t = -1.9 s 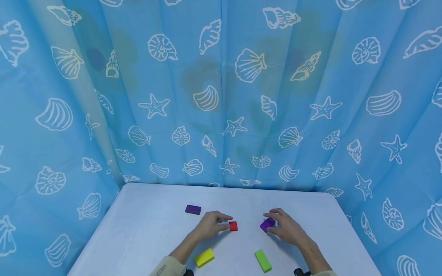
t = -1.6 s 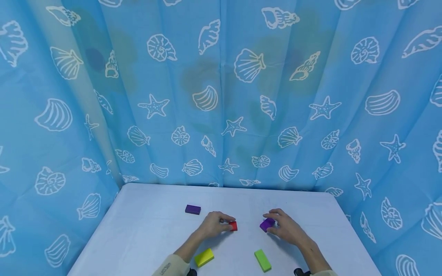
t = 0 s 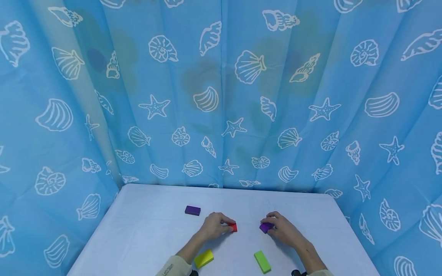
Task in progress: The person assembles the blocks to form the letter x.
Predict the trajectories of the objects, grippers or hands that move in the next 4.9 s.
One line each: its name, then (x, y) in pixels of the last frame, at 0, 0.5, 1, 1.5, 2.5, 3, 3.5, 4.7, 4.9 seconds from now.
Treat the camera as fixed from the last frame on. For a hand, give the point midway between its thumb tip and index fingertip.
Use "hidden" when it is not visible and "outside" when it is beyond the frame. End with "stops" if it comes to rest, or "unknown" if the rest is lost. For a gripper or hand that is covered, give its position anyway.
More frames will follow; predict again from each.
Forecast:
bright purple rectangular block: (267, 226) (267, 226) (266, 226) (266, 226) (262, 226) (260, 226) (258, 226) (252, 225) (250, 225)
right hand: (265, 223) (265, 223) (265, 223) (264, 223) (260, 223) (258, 223) (256, 223) (249, 222) (248, 223)

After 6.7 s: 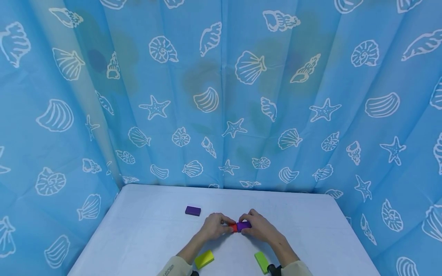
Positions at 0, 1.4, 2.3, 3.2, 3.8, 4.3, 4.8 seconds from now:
right hand: (242, 224) (242, 224) (248, 223) (251, 230) (256, 240) (258, 251) (259, 257)

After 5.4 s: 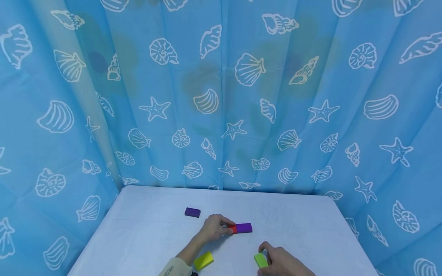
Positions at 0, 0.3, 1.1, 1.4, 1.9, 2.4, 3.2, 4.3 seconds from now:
lime green rectangular block: (262, 263) (262, 263) (263, 263) (262, 263) (260, 262) (257, 259) (252, 254) (244, 247)
right hand: (260, 259) (261, 260) (261, 260) (261, 260) (259, 259) (256, 256) (251, 250) (243, 242)

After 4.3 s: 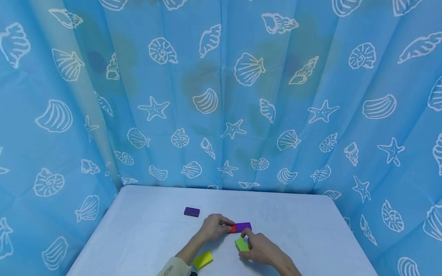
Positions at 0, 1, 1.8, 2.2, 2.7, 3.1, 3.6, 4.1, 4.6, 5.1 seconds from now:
lime green rectangular block: (243, 247) (239, 244) (236, 242) stops
right hand: (243, 242) (240, 238) (237, 233) (237, 232) stops

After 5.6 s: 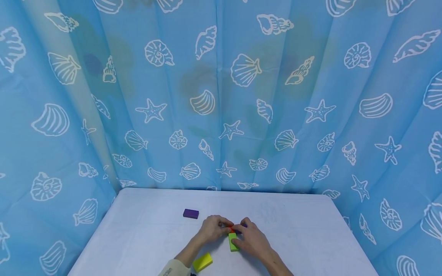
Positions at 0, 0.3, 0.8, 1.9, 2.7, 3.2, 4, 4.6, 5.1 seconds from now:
left hand: (236, 223) (236, 224) (231, 221) (224, 228) (219, 238) (214, 244) (211, 253) stops

